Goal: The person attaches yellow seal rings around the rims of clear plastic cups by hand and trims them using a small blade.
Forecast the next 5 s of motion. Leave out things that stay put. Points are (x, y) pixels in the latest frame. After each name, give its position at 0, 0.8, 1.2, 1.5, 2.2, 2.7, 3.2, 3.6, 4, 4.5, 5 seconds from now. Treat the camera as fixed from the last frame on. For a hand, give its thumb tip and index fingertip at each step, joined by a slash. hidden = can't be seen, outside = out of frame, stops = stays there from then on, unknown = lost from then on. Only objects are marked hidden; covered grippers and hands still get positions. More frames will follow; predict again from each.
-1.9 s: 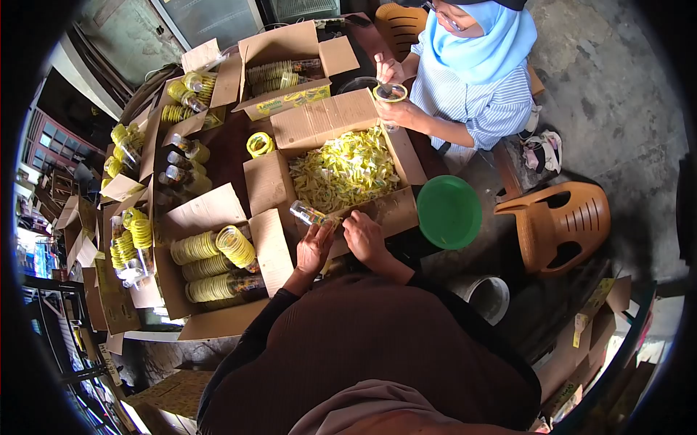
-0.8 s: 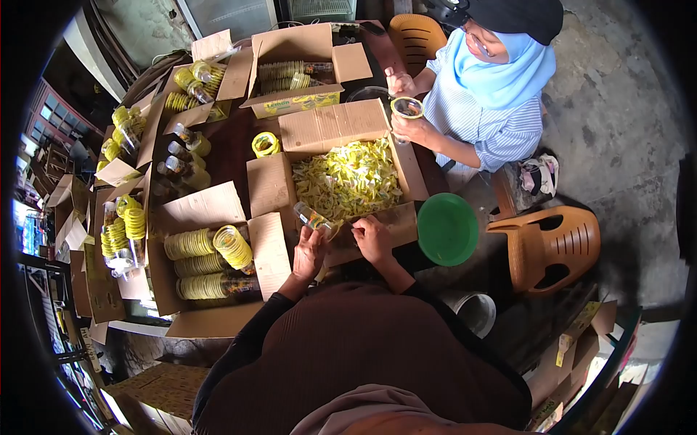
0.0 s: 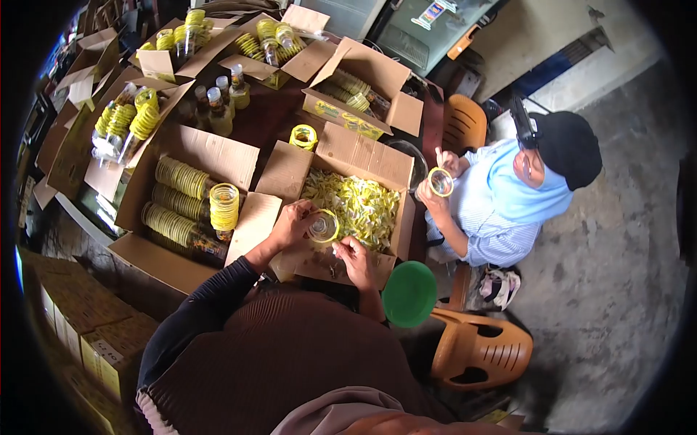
left hand: (318, 214)/(314, 209) (323, 217)/(325, 210) (317, 214)/(321, 208) (325, 220)/(329, 212) (311, 207)/(307, 202) (312, 217)/(308, 212) stops
right hand: (334, 243)/(337, 247) (344, 227)/(343, 227) (369, 222)/(367, 219) (345, 225)/(339, 227) (363, 239)/(367, 235) (334, 274)/(342, 275) (347, 250)/(357, 242) (342, 253)/(352, 246) (350, 246)/(354, 244) (353, 243)/(356, 239) (344, 241)/(351, 238)

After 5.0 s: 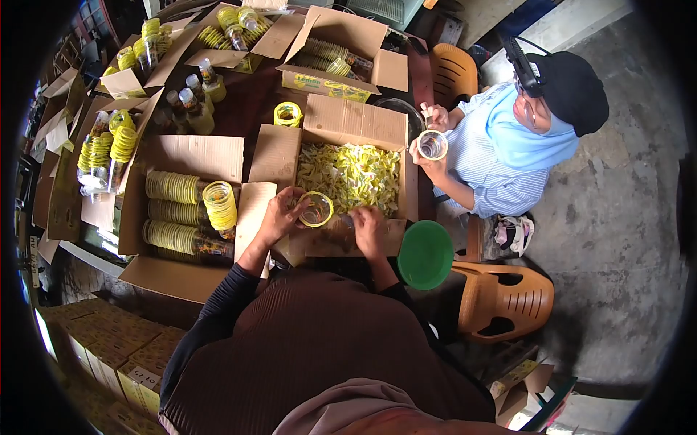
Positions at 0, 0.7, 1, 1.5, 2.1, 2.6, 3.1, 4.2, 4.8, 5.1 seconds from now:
clear plastic cup with yellow rim: (314, 210) (314, 214) (314, 214) (317, 217) (330, 228) (324, 217) (325, 221) (335, 224) (321, 225) (322, 225)
left hand: (308, 199)/(304, 192) (305, 206)/(303, 194) (307, 207)/(312, 192) (309, 205)/(309, 195) (324, 212)/(322, 208) (317, 202)/(315, 195) (319, 209)/(320, 200) (337, 242)/(333, 210) (326, 241)/(323, 212) (326, 243)/(316, 204)
right hand: (349, 213)/(355, 209) (350, 210)/(355, 206) (351, 208)/(355, 204) (344, 220)/(347, 217) (348, 215)/(349, 211) (348, 218)/(351, 211) (343, 212)/(350, 209) (352, 209)/(355, 211) (350, 236)/(358, 228) (352, 234)/(358, 228)

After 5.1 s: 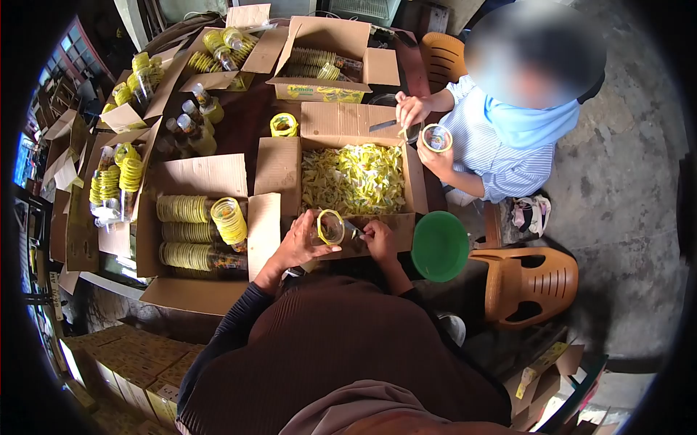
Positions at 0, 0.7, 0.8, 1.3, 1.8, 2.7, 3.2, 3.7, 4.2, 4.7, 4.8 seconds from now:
clear plastic cup with yellow rim: (328, 228) (313, 230) (313, 231) (312, 231) (319, 233) (324, 203) (323, 207) (321, 207) (321, 209) stops
small flat metal blade: (356, 233) (348, 224) (344, 226) (340, 229) (340, 226) (354, 216) (348, 219) (346, 220) (348, 222) (341, 226) (343, 228)
left hand: (334, 245)/(319, 208) (317, 235)/(324, 219) (316, 236)/(324, 220) (317, 236)/(323, 222) (327, 241)/(330, 222) (329, 220)/(331, 215) (331, 225)/(333, 218) (331, 226)/(334, 218) (329, 227)/(331, 222) (327, 230)/(329, 227) (326, 230)/(327, 227)
right hand: (362, 234)/(367, 227) (360, 230)/(360, 224) (356, 235)/(354, 228) (351, 234)/(351, 235) (351, 230)/(351, 227) (362, 218)/(364, 213) (354, 227)/(354, 220) (352, 226)/(354, 223) (357, 225)/(357, 222) (347, 230)/(348, 227) (347, 230)/(349, 228)

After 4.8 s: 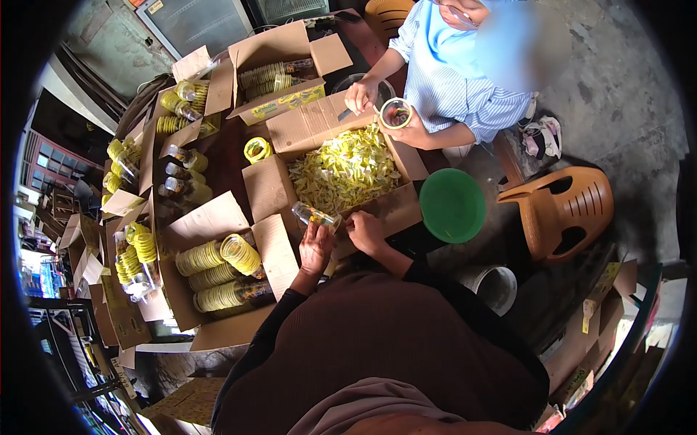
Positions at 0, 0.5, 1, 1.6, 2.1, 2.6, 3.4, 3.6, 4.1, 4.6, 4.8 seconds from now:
clear plastic cup with yellow rim: (315, 217) (318, 225) (323, 222) (334, 224) (328, 221) (325, 220) (329, 218) (328, 217) (331, 219) (329, 218) (314, 212)
small flat metal blade: (344, 223) (348, 210) (342, 221) (352, 230) (363, 208) (358, 216) (361, 211) (357, 217) (359, 210) (353, 206) (345, 208)
left hand: (327, 231)/(326, 228) (312, 215)/(309, 208) (316, 208)/(311, 202) (333, 226)/(323, 204) (325, 229)/(322, 210) (334, 231)/(324, 209) (333, 230)/(329, 205) (334, 228)/(323, 200) (340, 230)/(322, 210) (335, 230)/(324, 209) (320, 222)/(308, 198)
right hand: (350, 224)/(350, 221) (356, 216)/(357, 210) (347, 229)/(349, 224) (349, 234)/(354, 232) (367, 216)/(370, 212) (365, 217)/(361, 210) (371, 213)/(368, 206) (367, 219)/(362, 213) (366, 215)/(362, 207) (355, 210)/(351, 201) (357, 214)/(353, 207)

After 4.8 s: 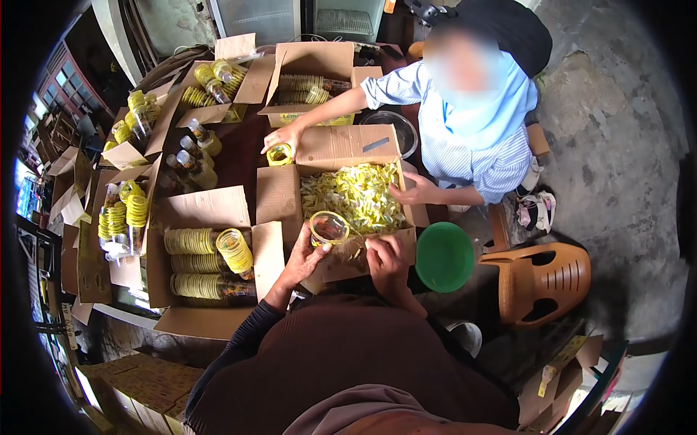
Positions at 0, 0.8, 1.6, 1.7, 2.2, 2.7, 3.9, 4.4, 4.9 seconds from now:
small flat metal blade: (359, 236) (354, 235) (357, 220) (361, 220) (372, 223) (358, 244) (359, 239) (357, 240) (353, 249)
left hand: (331, 243)/(325, 218) (327, 239)/(322, 220) (336, 248)/(333, 222) (333, 245)/(327, 217) (335, 255)/(324, 222) (335, 241)/(321, 217) (335, 246)/(325, 222) (346, 257)/(336, 229) (335, 255)/(325, 222)
right hand: (369, 244)/(368, 237) (361, 242)/(361, 234) (367, 231)/(367, 223) (373, 230)/(373, 224) (380, 231)/(383, 226) (362, 246)/(362, 238) (363, 241)/(365, 234) (359, 237)/(360, 231) (352, 246)/(357, 237)

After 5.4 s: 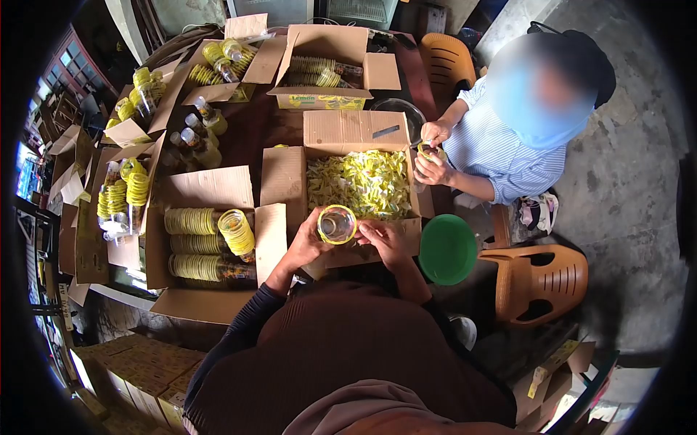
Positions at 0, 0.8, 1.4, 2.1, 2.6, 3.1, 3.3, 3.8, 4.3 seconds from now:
clear plastic cup with yellow rim: (337, 225) (337, 221) (330, 219) (313, 212) (313, 220) (315, 228) (282, 210) (266, 207) (130, 318)
small flat metal blade: (359, 237) (362, 240) (353, 232) (342, 223) (342, 215) (348, 232) stops
left hand: (337, 242)/(335, 207) (339, 237)/(329, 207) (334, 231)/(324, 205) (325, 225)/(316, 201) (320, 225)/(320, 201) (314, 215)/(310, 193) (279, 202)/(269, 180) (273, 209)/(247, 177) (125, 320)/(128, 312)
right hand: (364, 223)/(354, 222) (360, 226)/(363, 228) (341, 230)/(347, 225) (345, 218)/(352, 216) (344, 209)/(344, 196) (352, 211)/(349, 201) (363, 216)/(362, 205) (351, 233)/(351, 221) (357, 241)/(356, 228)

